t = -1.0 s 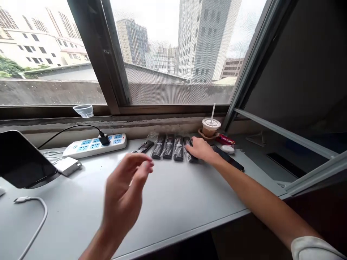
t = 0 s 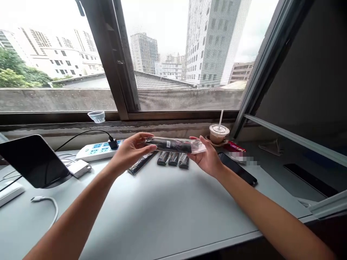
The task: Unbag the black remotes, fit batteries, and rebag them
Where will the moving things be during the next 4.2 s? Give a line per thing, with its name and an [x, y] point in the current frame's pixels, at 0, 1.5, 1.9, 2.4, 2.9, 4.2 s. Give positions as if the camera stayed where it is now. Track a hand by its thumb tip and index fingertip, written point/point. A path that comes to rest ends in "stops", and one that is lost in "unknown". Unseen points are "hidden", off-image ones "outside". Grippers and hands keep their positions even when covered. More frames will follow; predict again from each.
black remote control: [171, 145] [189, 164] [198, 155] [189, 181] [175, 166] [155, 159]
clear plastic sleeve: [176, 145] [158, 171] [166, 178] [162, 182] stops
black battery cover: hidden hidden hidden hidden [184, 164] [177, 160]
left hand: [157, 146]/[154, 138] [152, 178]/[156, 171] [158, 184]/[163, 167] [171, 177]/[181, 172] [160, 171]/[178, 165] [145, 165]/[152, 154]
right hand: [199, 136]/[191, 138] [194, 166]/[194, 162] [193, 143]/[189, 145] [185, 178]/[173, 172] [183, 167]/[181, 167] [184, 164]/[182, 159]

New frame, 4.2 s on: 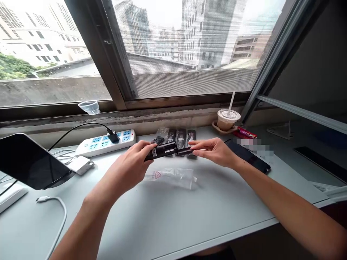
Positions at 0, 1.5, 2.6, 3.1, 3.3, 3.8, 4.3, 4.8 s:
black remote control: [160, 151] [163, 154] [177, 159] [184, 160] [184, 161] [199, 138] [196, 147] [195, 140]
clear plastic sleeve: [169, 178] [169, 178] [169, 178] [169, 178] [169, 178] [178, 177] [172, 167] [174, 161]
black battery cover: [185, 151] [189, 149] [190, 158] [194, 159] [194, 160] hidden hidden hidden
left hand: [151, 159]/[157, 146] [153, 161]/[160, 147] [167, 168]/[182, 155] [175, 169]/[188, 157] [176, 168]/[189, 157] [175, 183]/[186, 168] [170, 174]/[176, 159] [178, 174]/[179, 153]
right hand: [194, 155]/[190, 150] [195, 157]/[188, 142] [192, 151]/[188, 155] [190, 154]/[188, 154] [188, 159]/[184, 153] [201, 143]/[199, 130] [198, 155]/[204, 121] [197, 145]/[211, 118]

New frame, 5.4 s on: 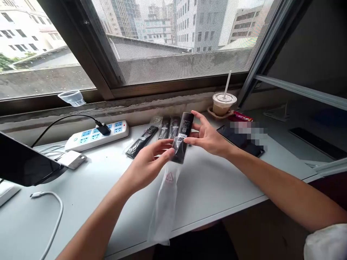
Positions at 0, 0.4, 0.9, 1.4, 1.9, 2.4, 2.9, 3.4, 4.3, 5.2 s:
black remote control: [182, 137] [182, 157] [187, 201] [185, 204] [185, 204] [185, 204] [186, 205] [187, 206] [184, 183] [184, 176]
clear plastic sleeve: [167, 195] [188, 201] [187, 201] [185, 200] [185, 201] [185, 200] [186, 201] [187, 202] [184, 182] [184, 175]
left hand: [176, 151]/[176, 142] [178, 149]/[177, 151] [177, 146]/[174, 150] [177, 146]/[174, 145] [179, 150]/[177, 148] [179, 150]/[173, 150] [182, 151]/[179, 146] [181, 151]/[176, 144] [173, 150]/[174, 150] [185, 159]/[176, 149]
right hand: [185, 141]/[190, 110] [182, 142]/[179, 128] [180, 149]/[183, 158] [181, 151]/[186, 149] [183, 150]/[179, 150] [183, 151]/[186, 147] [182, 150]/[181, 149] [181, 145]/[179, 148] [187, 148]/[182, 149] [181, 159]/[181, 146]

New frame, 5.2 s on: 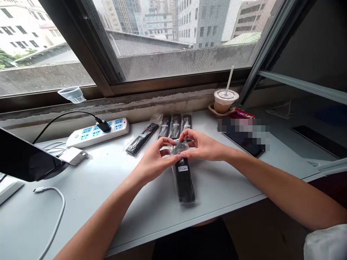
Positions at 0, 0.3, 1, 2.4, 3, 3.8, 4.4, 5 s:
black remote control: [183, 173] [187, 158] [201, 128] hidden [201, 120] stops
clear plastic sleeve: [183, 172] [187, 155] [201, 127] hidden [201, 119] stops
black remote control: [187, 123] [187, 123] [187, 123] [175, 125] [155, 138] [174, 147] [186, 131] [180, 148]
clear plastic sleeve: [187, 122] [187, 122] [187, 122] [180, 118] [155, 138] [139, 143] [158, 152] [160, 157]
black remote in clear sleeve: [143, 139] [143, 139] [142, 135] [138, 125] stops
left hand: [184, 156]/[176, 147] [179, 149]/[173, 144] [134, 159]/[149, 144] [167, 139]/[160, 131] [126, 119]/[125, 117] [169, 158]/[173, 134] [156, 157]/[158, 152] [168, 152]/[173, 139]
right hand: [180, 156]/[180, 144] [186, 142]/[190, 132] [200, 116]/[198, 116] [183, 119]/[187, 117] [181, 148]/[171, 145] [180, 156]/[169, 147] [192, 118]/[193, 123] [184, 148]/[178, 145]

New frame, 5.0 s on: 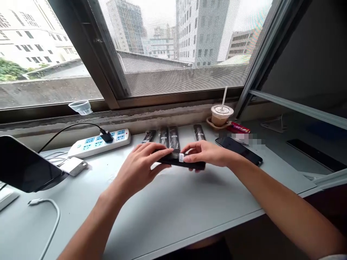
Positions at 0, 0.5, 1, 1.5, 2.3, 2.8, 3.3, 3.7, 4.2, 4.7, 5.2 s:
black remote control: [180, 160] [175, 154] [169, 152] [156, 150] [157, 150] [157, 150] [168, 153] [177, 155] [183, 133] [187, 144] [189, 142]
clear plastic sleeve: [115, 178] [115, 178] [115, 178] [115, 178] [115, 178] [115, 178] [115, 178] [115, 178] [115, 178] [164, 163] [148, 205]
black battery cover: hidden [186, 152] [182, 149] [180, 146] [181, 145] [181, 144] [180, 151] [184, 154] hidden hidden hidden
left hand: [169, 164]/[174, 151] [164, 164]/[182, 154] [160, 160]/[166, 147] [149, 157]/[152, 146] [150, 158]/[153, 147] [151, 158]/[153, 147] [157, 160]/[167, 148] [168, 165]/[179, 154] [168, 158]/[170, 151] [166, 172]/[167, 159] [177, 182]/[185, 160]
right hand: [184, 160]/[178, 156] [179, 155]/[177, 151] [182, 154]/[179, 146] [186, 153]/[182, 145] [187, 152]/[179, 134] [188, 151]/[179, 135] [182, 146]/[177, 148] [182, 147]/[181, 150] [188, 139]/[192, 141] [185, 152]/[195, 124] [186, 146]/[198, 123]

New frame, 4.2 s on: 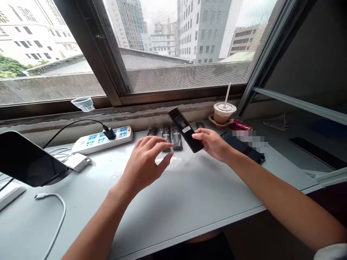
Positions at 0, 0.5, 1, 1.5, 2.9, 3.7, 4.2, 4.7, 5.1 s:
black remote control: [186, 130] [189, 142] [192, 139] [191, 139] [193, 161] [183, 170] [185, 209] [184, 208] [183, 190]
clear plastic sleeve: [168, 163] [168, 159] [153, 199] [164, 206] [201, 216] [186, 212] [185, 208] [184, 203] [182, 185]
left hand: [171, 154]/[173, 147] [169, 167]/[170, 155] [180, 177]/[189, 156] [187, 180]/[194, 158] [184, 162]/[188, 152] [183, 156]/[177, 150] [180, 151]/[173, 147] [177, 147]/[172, 145] [180, 154]/[178, 154]
right hand: [191, 136]/[195, 138] [188, 148]/[197, 121] [189, 142]/[201, 120] [190, 144]/[203, 118] [190, 165]/[187, 134] [184, 156]/[179, 142] [183, 165]/[180, 164] [181, 154]/[178, 155] [183, 153]/[178, 153]

